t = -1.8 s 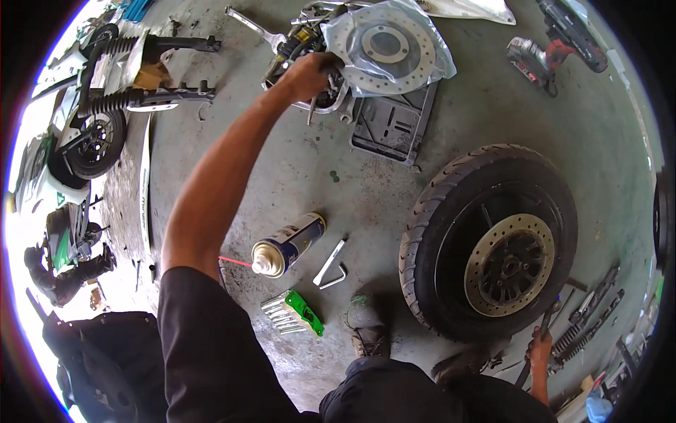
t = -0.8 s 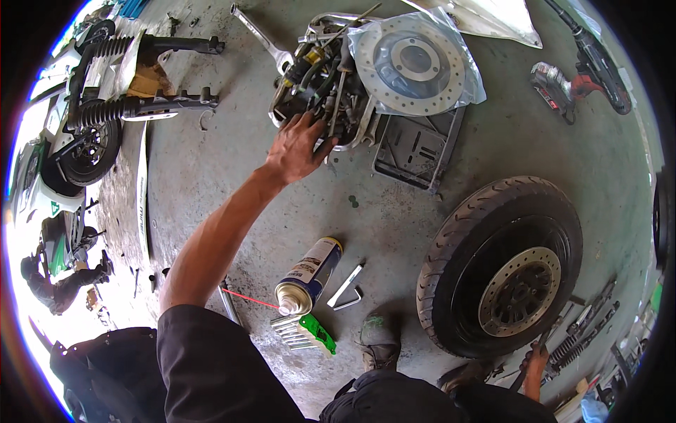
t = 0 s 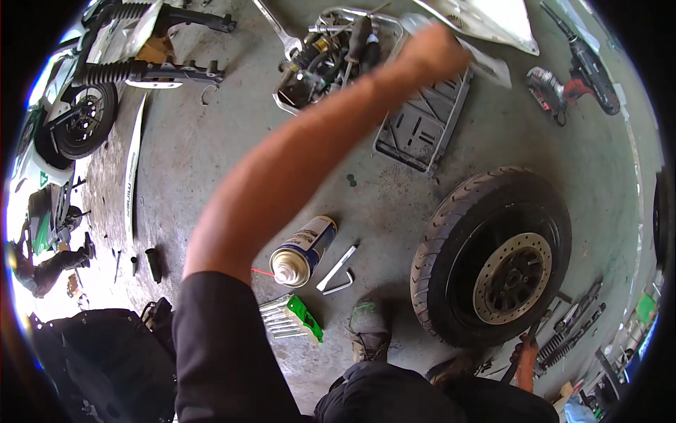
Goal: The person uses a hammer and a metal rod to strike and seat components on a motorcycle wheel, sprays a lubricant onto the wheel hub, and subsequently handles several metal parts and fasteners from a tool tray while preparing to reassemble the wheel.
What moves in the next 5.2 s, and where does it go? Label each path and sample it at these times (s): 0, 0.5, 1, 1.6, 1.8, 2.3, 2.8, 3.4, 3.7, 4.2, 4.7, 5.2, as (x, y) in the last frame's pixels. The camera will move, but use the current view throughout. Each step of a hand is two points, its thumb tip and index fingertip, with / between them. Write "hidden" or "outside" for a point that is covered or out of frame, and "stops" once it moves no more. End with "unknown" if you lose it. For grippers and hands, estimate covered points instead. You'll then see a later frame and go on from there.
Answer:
brake disc in plastic bag: (465, 53) (464, 83) stops
bunch of screwdrivers: (325, 53) (325, 53) (327, 40) (326, 39) (298, 25) (334, 57) (330, 56) (276, 9) (290, 15) (332, 64) (297, 49) (332, 62)
left hand: (468, 59)/(449, 57) (386, 90)/(375, 58) (314, 47)/(305, 46) (339, 59)/(319, 65) (303, 23)/(307, 34) (341, 77)/(330, 69) (345, 86)/(314, 55) (288, 18)/(283, 20) (301, 23)/(293, 24) (329, 82)/(314, 60) (299, 68)/(280, 50) (330, 84)/(310, 58)

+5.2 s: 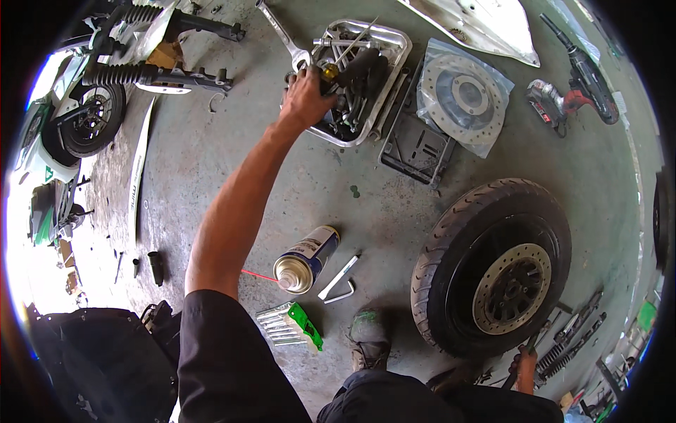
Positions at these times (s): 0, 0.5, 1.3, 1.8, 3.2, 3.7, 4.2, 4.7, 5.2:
ball-peen hammer with green handle: (523, 357) (540, 344) (444, 246) (426, 232) (435, 237) (447, 261) (459, 285) stops
bunch of screwdrivers: (338, 74) (346, 77) (347, 89) stops
left hand: (335, 95)/(317, 70) (350, 121)/(343, 81) (363, 410)/(357, 405) outside outside outside outside/(240, 419) (124, 383)/(122, 380) (126, 365)/(124, 363)
right hand: (522, 347)/(522, 348) (545, 336)/(542, 337) (446, 274)/(434, 242) (427, 246)/(419, 226) (439, 245)/(436, 226) unknown

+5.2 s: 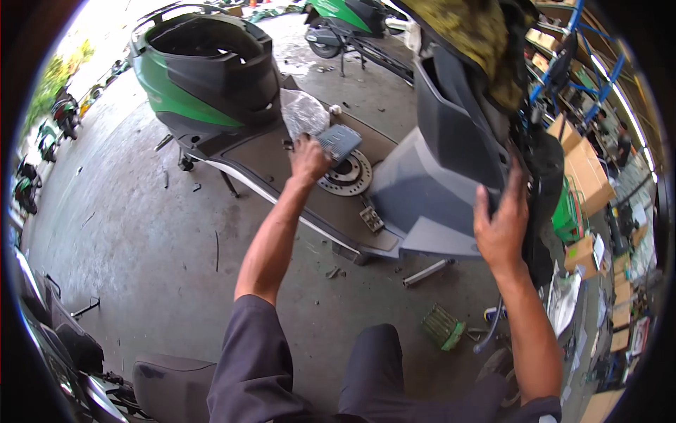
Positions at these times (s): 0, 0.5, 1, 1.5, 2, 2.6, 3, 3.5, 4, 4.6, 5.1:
left hand: (328, 149)/(311, 140) (335, 219)/(327, 192) (335, 257)/(323, 223) (387, 291)/(370, 275) (448, 318)/(439, 300) (464, 330)/(464, 323) (467, 333)/(465, 328) (460, 334)/(461, 327) (462, 338)/(460, 333) (513, 335)/(513, 331) (508, 291)/(510, 293)
right hand: (487, 187)/(509, 144) (443, 172)/(460, 121) (517, 365)/(536, 355) (462, 418)/(477, 418) (460, 421)/(476, 419) (468, 422)/outside outside outside (474, 408)/(471, 408) (487, 397)/(482, 398) (482, 397)/(478, 397)

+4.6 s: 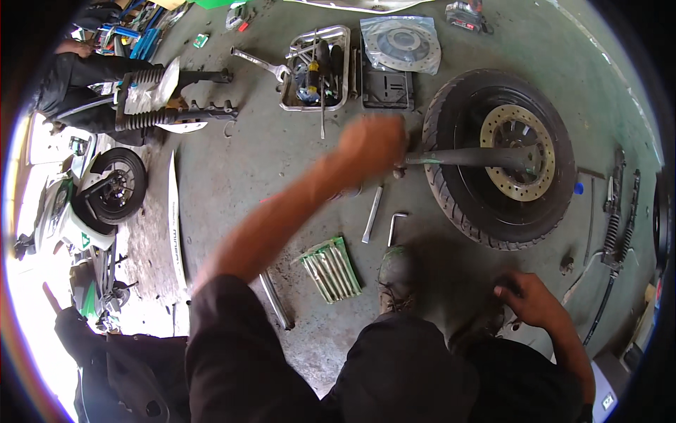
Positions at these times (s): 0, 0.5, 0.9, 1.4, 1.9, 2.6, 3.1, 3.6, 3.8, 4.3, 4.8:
ball-peen hammer with green handle: (463, 158) (463, 158) (463, 158) (463, 158) (463, 158) (463, 158) (463, 158) (463, 158) (463, 158) (453, 146) (456, 216)
metal tool tray: (316, 70) (307, 68) (294, 57) (297, 68) stops
black plastic licence plate holder: (387, 85) (387, 85) (387, 85) (387, 85) (386, 85) (384, 84) (407, 63) (384, 84) stops
slim steel spanner: (355, 74) (355, 74) (355, 74) (348, 66) (346, 42) (341, 58) stops
left hand: (397, 145)/(389, 137) (316, 116)/(323, 106) (283, 105)/(292, 94) (358, 88)/(345, 96) (344, 40)/(349, 29) (372, 97)/(359, 86) (407, 85)/(398, 61) (348, 124)/(348, 110) (335, 143)/(334, 132) (266, 203)/(266, 205) (378, 232)/(365, 226)
right hand: (497, 294)/(498, 284) (495, 287)/(494, 277) (492, 274)/(491, 263) (486, 269)/(485, 258) (491, 275)/(490, 263) (486, 270)/(487, 258) (486, 266)/(486, 254) (491, 263)/(491, 250) (495, 233)/(489, 211) (494, 152)/(486, 131) (496, 274)/(506, 256)

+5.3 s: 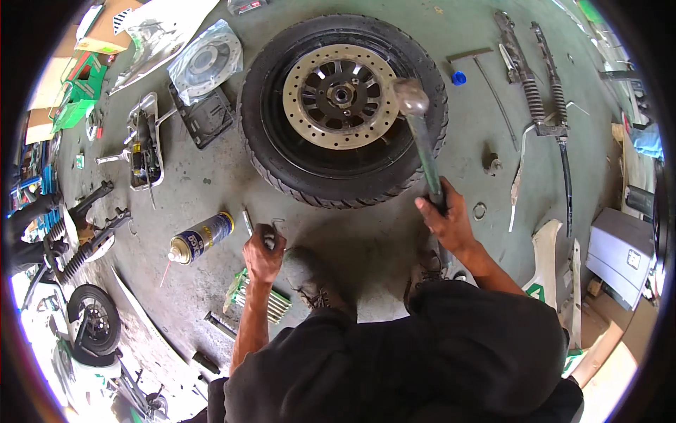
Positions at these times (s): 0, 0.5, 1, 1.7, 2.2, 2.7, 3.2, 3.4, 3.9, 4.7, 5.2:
ball-peen hammer with green handle: (428, 164) (435, 176) (451, 179) (481, 194) (483, 178) (419, 155) (413, 168) (413, 165) (417, 165) (410, 174) (410, 168)
motorcycle wheel with brake disc: (343, 110) (345, 110) (337, 164) stops
silver L-shaped hex key: (274, 227) (356, 169) (346, 241) (343, 142) stops
left hand: (280, 234)/(273, 231) (349, 181)/(342, 172) (339, 248)/(331, 233) (330, 148)/(334, 139) (325, 153)/(327, 143) (328, 156)/(331, 147) (329, 148)/(327, 139) stops
right hand: (416, 202)/(425, 196) (426, 214)/(433, 213) (438, 215)/(442, 209) (446, 231)/(455, 219) (446, 224)/(452, 209) (419, 199)/(420, 191) (413, 200)/(422, 200) (414, 200)/(423, 196) (417, 197)/(427, 188) (412, 202)/(424, 191) (413, 199)/(424, 183)

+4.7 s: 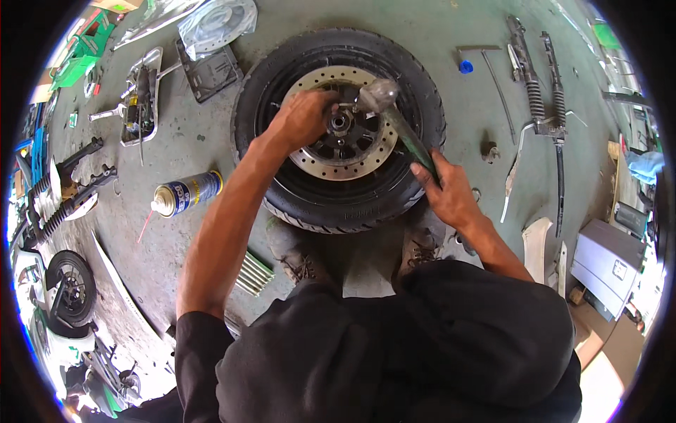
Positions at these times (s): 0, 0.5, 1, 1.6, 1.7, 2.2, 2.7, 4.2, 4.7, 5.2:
ball-peen hammer with green handle: (411, 142) (412, 135) (419, 133) (470, 149) (472, 153) (416, 123) (432, 113) (462, 171) (454, 152) (454, 152)
silver L-shaped hex key: (344, 105) (344, 101) (344, 100) (346, 104) (346, 104) (327, 103) (327, 103) (327, 103) hidden hidden
left hand: (332, 102)/(336, 96) (332, 102)/(334, 98) (333, 103)/(330, 99) (339, 107)/(330, 103) (339, 105)/(331, 100) (289, 107)/(291, 83) (305, 131)/(294, 88) (289, 86)/(275, 74) (279, 112)/(276, 110) (302, 87)/(295, 74)
right hand: (414, 165)/(425, 158) (415, 162)/(426, 150) (422, 160)/(434, 149) (459, 161)/(462, 166) (462, 167)/(464, 172) (413, 155)/(418, 140) (432, 147)/(440, 138) (454, 148)/(463, 135) (294, 114)/(305, 99) (295, 113)/(301, 107)

